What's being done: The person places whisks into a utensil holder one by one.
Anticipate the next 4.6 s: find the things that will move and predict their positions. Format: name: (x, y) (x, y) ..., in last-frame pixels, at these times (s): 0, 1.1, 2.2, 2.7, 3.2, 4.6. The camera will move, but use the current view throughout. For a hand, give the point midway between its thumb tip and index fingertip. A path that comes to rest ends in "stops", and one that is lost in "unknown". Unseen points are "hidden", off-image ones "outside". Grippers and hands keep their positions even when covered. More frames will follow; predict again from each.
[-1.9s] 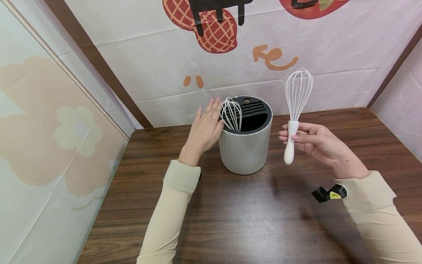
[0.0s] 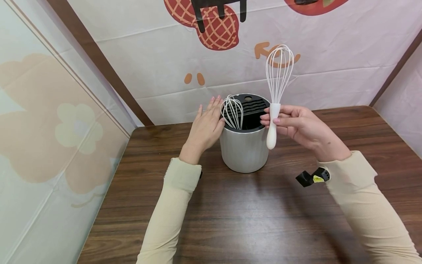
white whisk: (276, 98) (271, 84) (272, 76) (272, 75) (270, 78) (269, 85)
right hand: (261, 116) (256, 104) (253, 94) stops

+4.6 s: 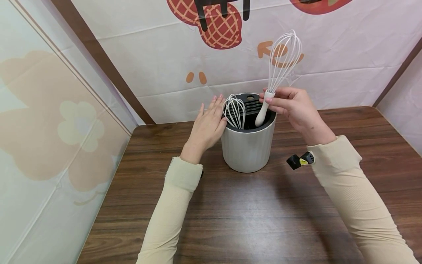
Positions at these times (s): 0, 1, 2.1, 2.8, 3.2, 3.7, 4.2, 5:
white whisk: (272, 85) (271, 93) (270, 99) (270, 101) (269, 103) (268, 107) (267, 110) (266, 114)

